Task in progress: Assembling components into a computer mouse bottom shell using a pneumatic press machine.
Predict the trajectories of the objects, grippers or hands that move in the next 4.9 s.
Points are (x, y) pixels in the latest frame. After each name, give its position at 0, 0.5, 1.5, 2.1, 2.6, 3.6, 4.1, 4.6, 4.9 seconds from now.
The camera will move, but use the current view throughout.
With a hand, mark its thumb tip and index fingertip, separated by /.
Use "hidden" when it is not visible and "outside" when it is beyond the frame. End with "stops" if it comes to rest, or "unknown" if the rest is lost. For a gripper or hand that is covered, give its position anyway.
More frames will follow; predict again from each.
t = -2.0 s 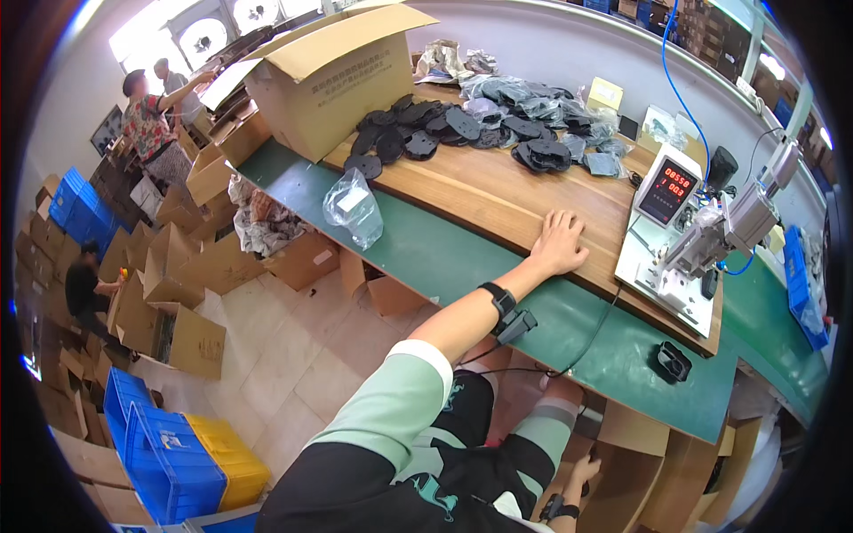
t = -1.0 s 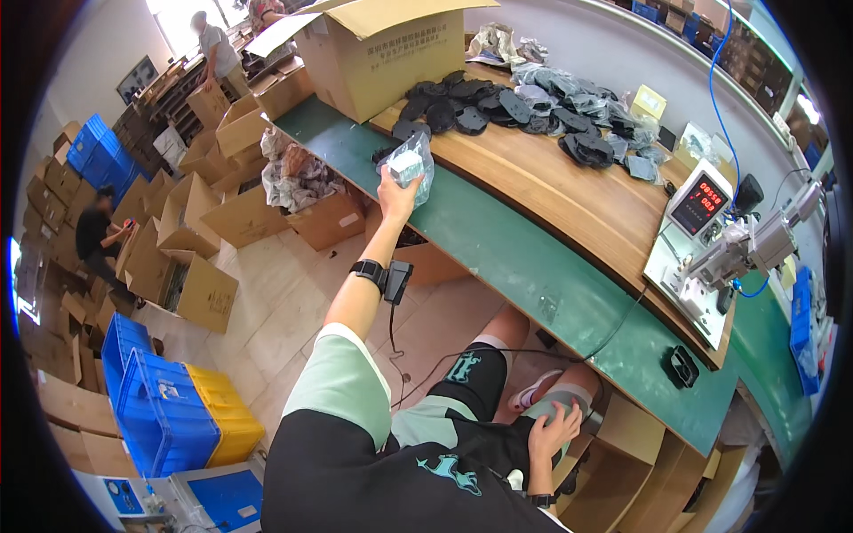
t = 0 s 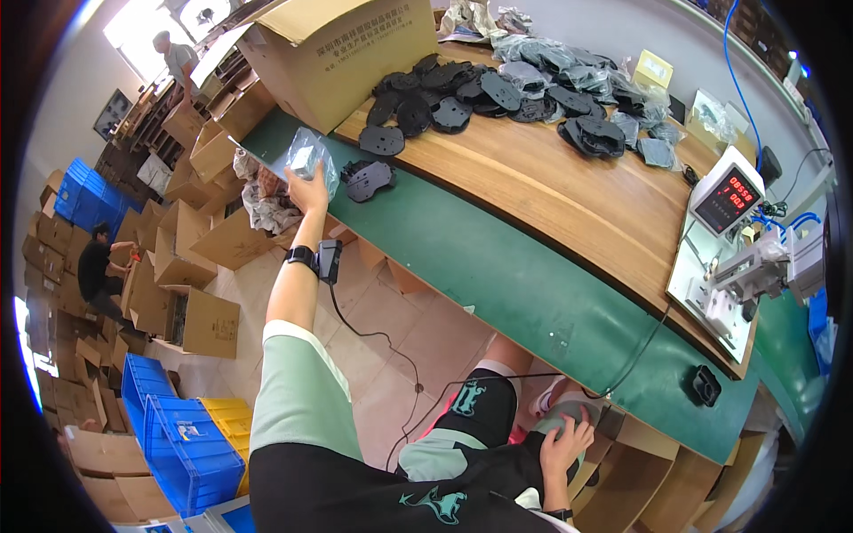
pile of black mouse shells: (424, 97) (424, 97) (424, 97) (424, 97) (424, 97) (469, 100) (526, 109) (517, 108) (517, 108)
black mouse bottom shell: (369, 180) (369, 180) (433, 229) (545, 192) (632, 182) stops
left hand: (320, 160)/(288, 166) (329, 172)/(280, 187) (436, 231)/(409, 213) (515, 170)/(496, 165) (459, 110)/(432, 81) (457, 103)/(437, 89) (544, 120)/(498, 109) (467, 85)/(444, 70) (452, 70)/(442, 54)
right hand: (557, 431)/(566, 418) (554, 426)/(561, 413) (555, 424)/(562, 415) (557, 423)/(562, 414) (560, 431)/(567, 422) (562, 437)/(569, 431) (560, 431)/(565, 426) (558, 437)/(564, 431) (559, 443)/(574, 446)

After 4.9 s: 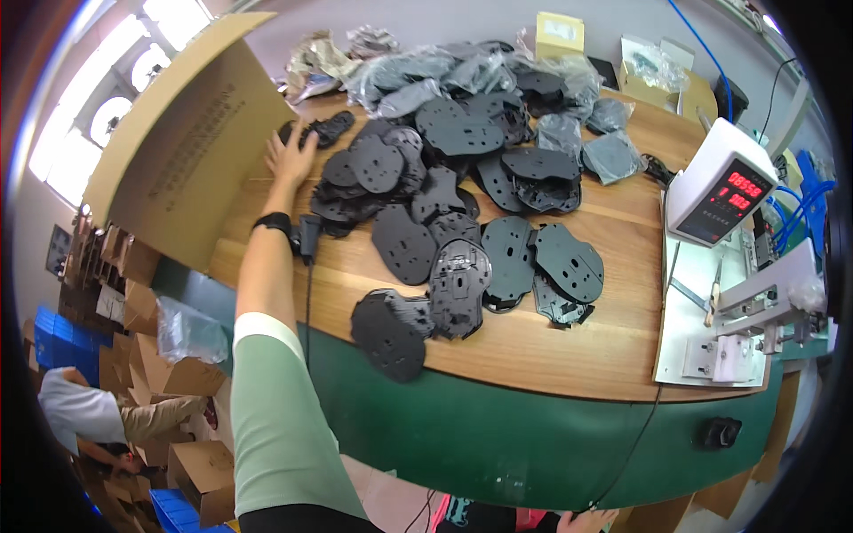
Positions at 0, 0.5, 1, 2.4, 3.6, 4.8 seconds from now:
pile of black mouse shells: (380, 173) (385, 178) (434, 240) (442, 193) stops
black mouse bottom shell: (458, 286) (458, 286) (458, 286) (493, 441) (737, 343) (721, 310)
black mouse bottom shell: (388, 334) (388, 334) (388, 334) (454, 457) (510, 436) (505, 446)
black oval mouse shell: (291, 133) (301, 154) (323, 211) stops
left hand: (315, 134)/(301, 118) (334, 157)/(328, 146) (387, 211)/(370, 189) (451, 453)/(445, 446) (499, 435)/(500, 422) (499, 441)/(504, 430)
right hand: (568, 508)/(587, 502) (570, 517)/(577, 509) (573, 521)/(576, 513) (520, 484)/(512, 478) (742, 397)/(750, 391) (728, 370)/(734, 353)

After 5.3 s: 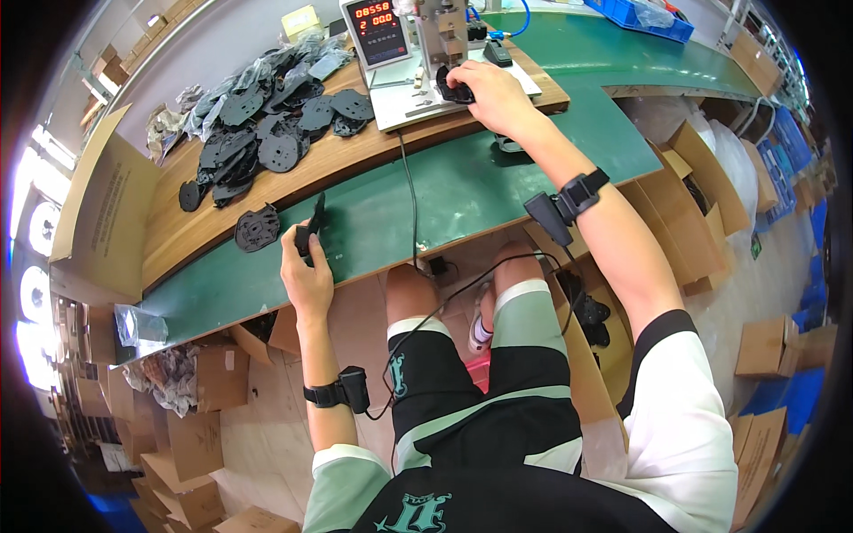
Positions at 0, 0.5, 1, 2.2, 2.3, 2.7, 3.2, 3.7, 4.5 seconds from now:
black mouse bottom shell: (453, 84) (452, 85) (458, 87) (604, 291) (603, 292) (584, 320) hidden hidden hidden
black mouse bottom shell: (311, 229) (310, 227) (314, 217) (455, 77) (454, 77) (454, 80) stops
left hand: (311, 236)/(301, 224) (309, 237)/(299, 221) (316, 253)/(315, 215) (452, 100)/(466, 80) (453, 100)/(466, 80) (450, 103)/(469, 81) (454, 107)/(466, 74) (449, 108)/(460, 44) (330, 145)/(322, 127)
right hand: (473, 98)/(454, 84) (472, 101)/(454, 86) (477, 103)/(458, 86) (596, 318)/(600, 299) (595, 320)/(600, 302) (573, 324)/(574, 321) (557, 274)/(554, 249) (460, 109)/(454, 89) (476, 104)/(464, 86)

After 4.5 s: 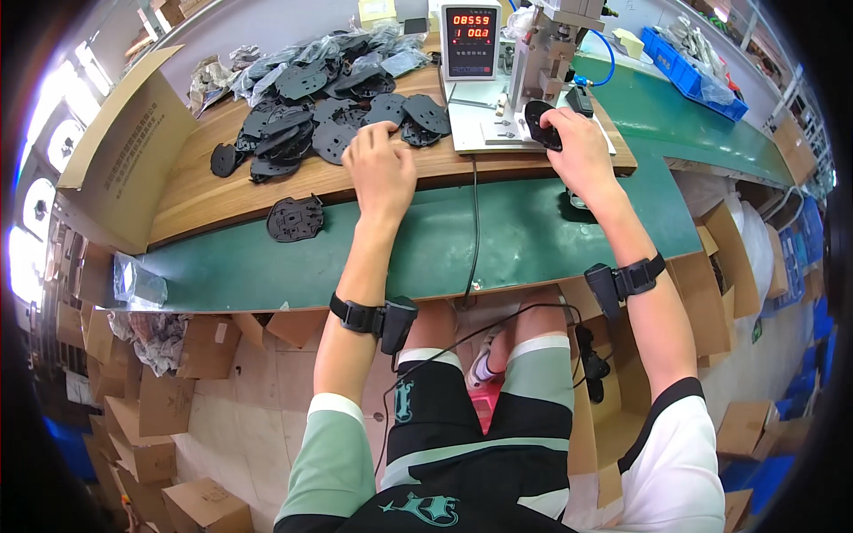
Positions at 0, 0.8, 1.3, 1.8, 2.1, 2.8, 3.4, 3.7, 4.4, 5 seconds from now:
black mouse bottom shell: (541, 124) (537, 123) (534, 121) (534, 121) (542, 121) (629, 330) (592, 377) (593, 353) hidden hidden
black mouse bottom shell: (295, 219) (306, 223) (343, 253) (361, 288) (426, 192) (541, 116) (544, 119) stops
left hand: (396, 149)/(392, 128) (326, 234)/(310, 214) (375, 281)/(360, 257) (344, 307)/(352, 274) (411, 227)/(433, 184) (524, 145)/(545, 128) (528, 144)/(550, 125) (536, 145)/(555, 126) (521, 152)/(540, 105) (426, 139)/(413, 115)
right hand: (553, 148)/(547, 127) (547, 148)/(541, 127) (546, 145)/(539, 126) (545, 143)/(540, 129) (562, 149)/(554, 133) (621, 365)/(625, 343) (582, 377)/(583, 374) (588, 354)/(588, 347) (552, 149)/(545, 126) (555, 153)/(549, 131)

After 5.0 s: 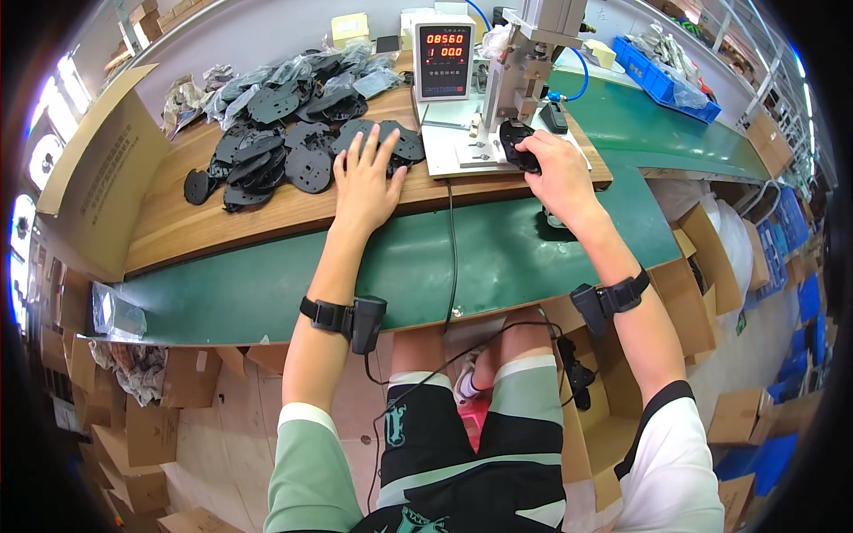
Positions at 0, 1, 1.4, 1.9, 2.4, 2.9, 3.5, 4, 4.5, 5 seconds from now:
black mouse bottom shell: (518, 145) (518, 143) (516, 144) (575, 151) (591, 378) (577, 388) hidden hidden hidden hidden
black mouse bottom shell: (403, 141) (373, 134) (359, 131) (480, 136) (516, 135) (522, 136) (524, 140) (522, 145) stops
left hand: (400, 164)/(386, 138) (372, 141)/(362, 111) (360, 135)/(345, 119) (450, 169)/(484, 143) (511, 165)/(532, 147) (517, 163)/(530, 152) (517, 166)/(535, 149) (505, 165)/(524, 126) (412, 197)/(403, 176) (395, 175)/(402, 156)
right hand: (531, 172)/(524, 151) (534, 167)/(523, 149) (531, 171)/(522, 152) (570, 165)/(564, 145) (596, 382)/(599, 369) (569, 387)/(566, 388) (575, 372)/(574, 370) (535, 196)/(533, 147) (533, 172)/(523, 152) (535, 173)/(525, 152)

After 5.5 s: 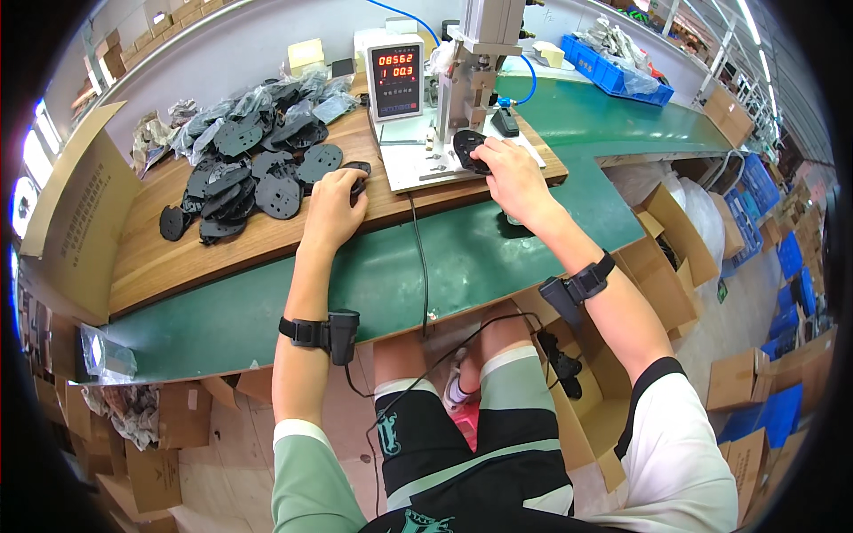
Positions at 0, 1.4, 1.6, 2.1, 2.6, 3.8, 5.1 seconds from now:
black mouse bottom shell: (471, 151) (515, 116) (513, 118) (510, 107) stops
right hand: (491, 174)/(478, 159) (501, 83)/(514, 91) (497, 82)/(509, 90) (494, 128)/(523, 102) (495, 124)/(524, 97) stops

